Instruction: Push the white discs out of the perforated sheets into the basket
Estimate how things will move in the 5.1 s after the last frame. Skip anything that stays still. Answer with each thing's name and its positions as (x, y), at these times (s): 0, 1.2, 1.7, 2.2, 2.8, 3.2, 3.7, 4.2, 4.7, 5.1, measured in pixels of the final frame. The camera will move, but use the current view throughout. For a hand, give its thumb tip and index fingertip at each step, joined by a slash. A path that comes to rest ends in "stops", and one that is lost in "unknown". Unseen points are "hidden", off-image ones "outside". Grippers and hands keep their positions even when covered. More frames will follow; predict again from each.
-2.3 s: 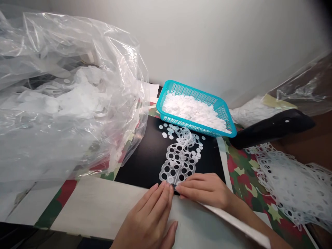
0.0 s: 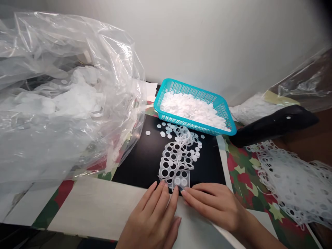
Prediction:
long white stick tool: (224, 234) (230, 237) (225, 235) (223, 231) (246, 209) (237, 199) (240, 203) (238, 213) (242, 222) (261, 213)
small white disc: hidden hidden hidden hidden hidden hidden hidden (181, 184) (145, 164) (146, 153)
left hand: (177, 215)/(179, 190) (177, 214)/(181, 191) (178, 214)/(181, 192) (176, 213)/(180, 190) (176, 212)/(180, 191) (177, 208)/(180, 191) (179, 183)/(179, 184) (180, 182)/(179, 187) (149, 170)/(145, 170) (173, 206)/(184, 194)
right hand: (193, 203)/(184, 195) (193, 203)/(186, 197) (190, 200)/(183, 193) (187, 199)/(181, 191) (199, 197)/(188, 187) (198, 189)/(189, 184) (199, 191)/(189, 183) (195, 192)/(186, 185) (194, 192)/(188, 186) (207, 199)/(200, 191)

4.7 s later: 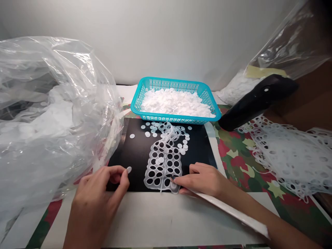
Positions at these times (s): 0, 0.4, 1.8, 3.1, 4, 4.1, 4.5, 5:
long white stick tool: (228, 210) (241, 198) (227, 225) (246, 207) (225, 227) (218, 229) (244, 211) (260, 174)
small white disc: (129, 169) (128, 158) stops
small white disc: (173, 185) (173, 185) (173, 185) (174, 184) (175, 182) (175, 182) (179, 171) (196, 144)
left hand: (128, 175)/(126, 175) (158, 206)/(167, 192) (170, 215)/(178, 200) (169, 215)/(180, 200) stops
right hand: (181, 187)/(175, 183) (191, 192)/(181, 186) (192, 186)/(185, 184) (192, 200)/(181, 193) (184, 202)/(181, 197) (184, 199)/(180, 196) (194, 184)/(183, 177) (213, 154)/(206, 146)

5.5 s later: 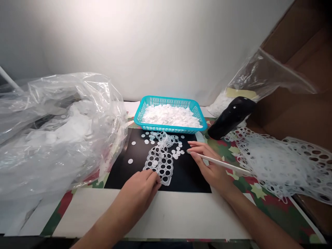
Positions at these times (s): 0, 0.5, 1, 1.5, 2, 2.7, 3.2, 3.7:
perforated translucent sheet with open holes: (160, 162) (165, 140) (172, 65) outside hidden hidden hidden hidden
long white stick tool: (222, 163) (224, 156) (224, 153) (217, 153) (212, 151) (220, 169) (217, 170) (217, 170)
bunch of loose white discs: (166, 144) (166, 144) (166, 144) (166, 144) (166, 144) (166, 144) (165, 146) (158, 145)
left hand: (157, 184)/(158, 186) (168, 117)/(165, 118) outside unknown
right hand: (194, 154)/(189, 154) (202, 150)/(196, 153) (206, 147)/(199, 151) (203, 149)/(196, 153) (196, 150)/(192, 145) (215, 169)/(238, 187) (177, 147)/(178, 139) (156, 143)/(156, 135)

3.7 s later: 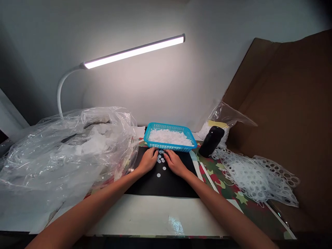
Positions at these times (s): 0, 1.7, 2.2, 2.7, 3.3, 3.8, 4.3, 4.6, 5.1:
bunch of loose white discs: (161, 160) (147, 171) (146, 170) (148, 170) (167, 129) hidden hidden hidden hidden
few white discs: hidden hidden hidden hidden (161, 168) (160, 167) (165, 162) (163, 161) (156, 125)
right hand: (162, 156)/(161, 151) (142, 177)/(140, 170) (140, 175)/(138, 170) (145, 173)/(143, 169) (165, 128)/(165, 125) (172, 136)/(170, 132) (211, 144)/(204, 146) (228, 152)/(220, 156) (211, 158)/(208, 160)

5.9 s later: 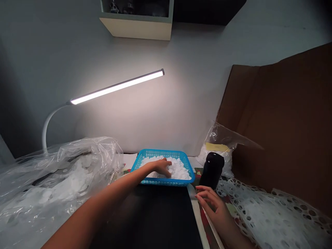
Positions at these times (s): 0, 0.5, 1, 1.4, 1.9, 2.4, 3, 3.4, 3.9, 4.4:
left hand: (170, 172)/(170, 167) (164, 151)/(165, 148) (162, 169)/(163, 164) (157, 160)/(158, 157) (152, 158)/(153, 154) unknown
right hand: (199, 196)/(197, 202) (198, 198)/(196, 205) (196, 198)/(195, 205) (198, 198)/(196, 205) (198, 200)/(196, 207) stops

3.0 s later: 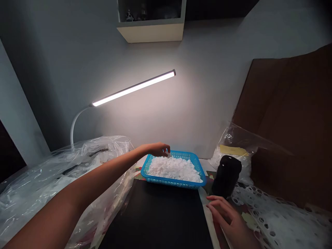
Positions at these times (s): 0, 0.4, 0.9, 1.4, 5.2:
left hand: (168, 158)/(169, 155) (171, 154)/(173, 150) (174, 170)/(175, 166) (171, 170)/(172, 167) (74, 184)/(76, 180)

